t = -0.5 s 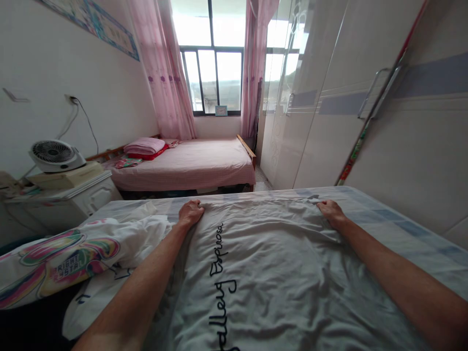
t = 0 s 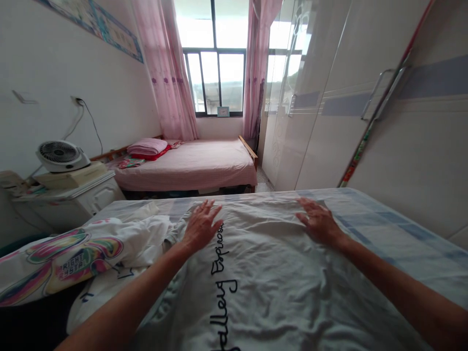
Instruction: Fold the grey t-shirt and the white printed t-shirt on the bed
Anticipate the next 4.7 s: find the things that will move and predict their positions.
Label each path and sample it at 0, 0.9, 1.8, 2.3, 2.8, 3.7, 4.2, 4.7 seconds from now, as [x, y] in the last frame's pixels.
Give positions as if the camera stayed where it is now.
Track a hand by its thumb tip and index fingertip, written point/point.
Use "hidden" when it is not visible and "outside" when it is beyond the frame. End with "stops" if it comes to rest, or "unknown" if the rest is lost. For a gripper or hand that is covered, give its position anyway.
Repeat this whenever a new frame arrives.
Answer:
grey t-shirt with black lettering: [263, 273] [276, 294] [274, 294] [274, 294] [274, 294] [277, 298] [273, 290] [270, 282]
white t-shirt with colorful print: [80, 257] [80, 257] [67, 267] [62, 265] [40, 276] [31, 291] stops
left hand: [218, 221]/[219, 208] outside [152, 266]/[159, 247] [151, 249]/[158, 241] [159, 258]/[158, 242] [174, 239]/[167, 239] [174, 229]/[174, 227] [178, 234]/[179, 233]
right hand: [300, 213]/[299, 201] outside unknown

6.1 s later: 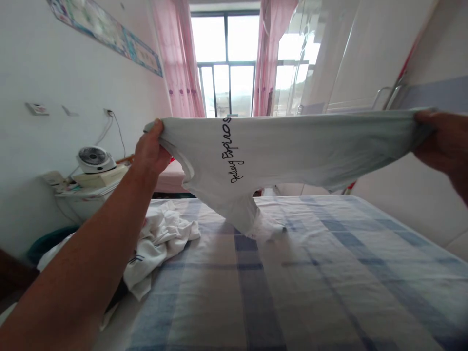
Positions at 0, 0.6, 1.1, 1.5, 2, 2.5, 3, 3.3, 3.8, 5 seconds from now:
grey t-shirt with black lettering: [278, 154] [271, 253] [272, 257] [272, 260] [275, 266] [273, 266] [272, 265] [272, 267] [273, 272] [269, 266]
left hand: [164, 118]/[167, 120] [182, 267]/[181, 267] [196, 262]/[190, 269] [182, 284]/[179, 289] [184, 291]/[177, 301] [196, 288]/[193, 296] [187, 277]/[190, 281] [185, 284]/[190, 281] [192, 276]/[188, 288] [195, 254]/[196, 254]
right hand: [427, 114]/[399, 116] [381, 263]/[387, 271] unknown

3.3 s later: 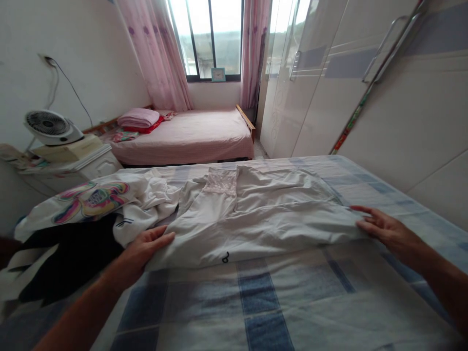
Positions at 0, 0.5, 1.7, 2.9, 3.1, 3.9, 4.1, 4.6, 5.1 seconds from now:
left hand: [178, 237]/[184, 235] [185, 230]/[183, 240] [187, 213]/[188, 213] [193, 178]/[194, 179] [192, 175]/[192, 174] [209, 191]/[209, 184] [215, 192]/[215, 183] [210, 210]/[214, 202] [209, 244]/[216, 229]
right hand: [358, 221]/[351, 209] [345, 220]/[342, 213] [313, 205]/[311, 204] [273, 166]/[273, 167] [277, 158]/[277, 160] [305, 164]/[306, 165] [288, 169]/[290, 161] [275, 175]/[275, 173] [227, 178]/[232, 178]

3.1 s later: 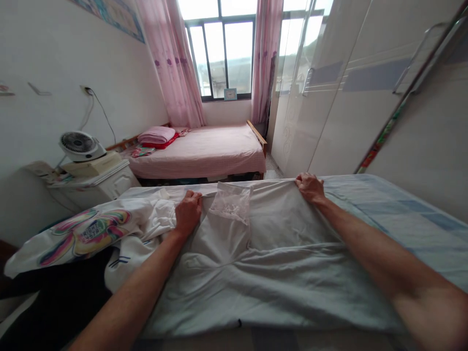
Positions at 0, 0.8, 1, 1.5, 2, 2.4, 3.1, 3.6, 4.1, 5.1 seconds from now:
grey t-shirt with black lettering: [271, 255] [272, 254] [273, 254] [273, 253] [277, 252] [278, 260] [285, 258] [285, 259] [287, 260] [275, 257]
left hand: [200, 199]/[201, 197] [219, 218]/[219, 208] [225, 221]/[225, 209] [218, 247]/[223, 235] [216, 296]/[225, 273] [216, 296]/[225, 276] [208, 271]/[215, 269] [210, 273]/[215, 273] [214, 277]/[221, 275] [210, 200]/[206, 198]
right hand: [296, 180]/[296, 182] [331, 187]/[331, 187] [311, 193]/[312, 183] [296, 201]/[294, 197] [239, 203]/[244, 203] [278, 262]/[281, 257] [289, 258]/[288, 254] [285, 243]/[286, 238] [284, 244]/[277, 226] [313, 190]/[304, 188]

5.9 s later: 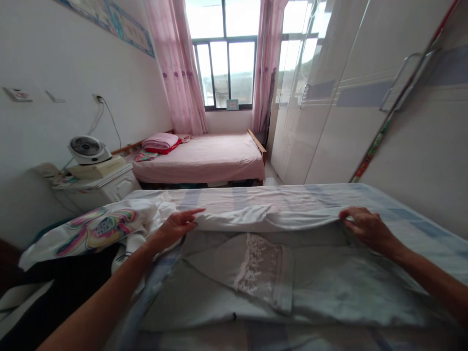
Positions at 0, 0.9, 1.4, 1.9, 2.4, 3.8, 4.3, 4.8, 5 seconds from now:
left hand: [199, 225]/[205, 210] [207, 229]/[211, 226] [209, 227]/[212, 227] [217, 227]/[217, 222] [224, 221]/[226, 210] [199, 220]/[200, 216] [203, 217]/[198, 224] [199, 218]/[194, 222] [199, 217]/[197, 216]
right hand: [343, 219]/[340, 219] [276, 205]/[272, 208] [282, 199]/[276, 194] [296, 230]/[294, 210] [272, 222]/[269, 209] unknown

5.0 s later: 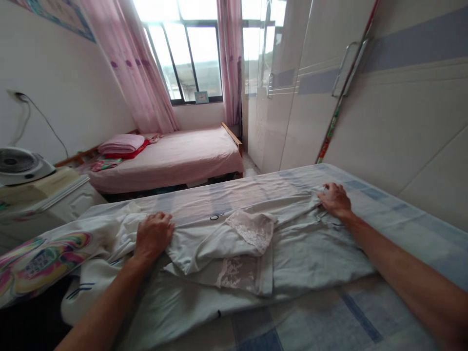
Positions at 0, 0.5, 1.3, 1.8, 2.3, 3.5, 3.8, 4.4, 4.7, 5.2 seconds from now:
left hand: [174, 223]/[173, 222] [184, 246]/[186, 238] [165, 264]/[181, 251] [161, 242]/[171, 237] [170, 248]/[183, 241] [173, 229]/[172, 236] [167, 219]/[170, 222] [189, 231]/[194, 221] [190, 239]/[192, 224] [197, 250]/[201, 237]
right hand: [319, 193]/[322, 188] [325, 200]/[318, 198] [321, 210]/[316, 207] [324, 206]/[318, 204] [316, 214]/[309, 212] [308, 196]/[309, 196] [312, 194]/[311, 196] [285, 209]/[280, 197] [302, 207]/[307, 197] [273, 221]/[270, 225]

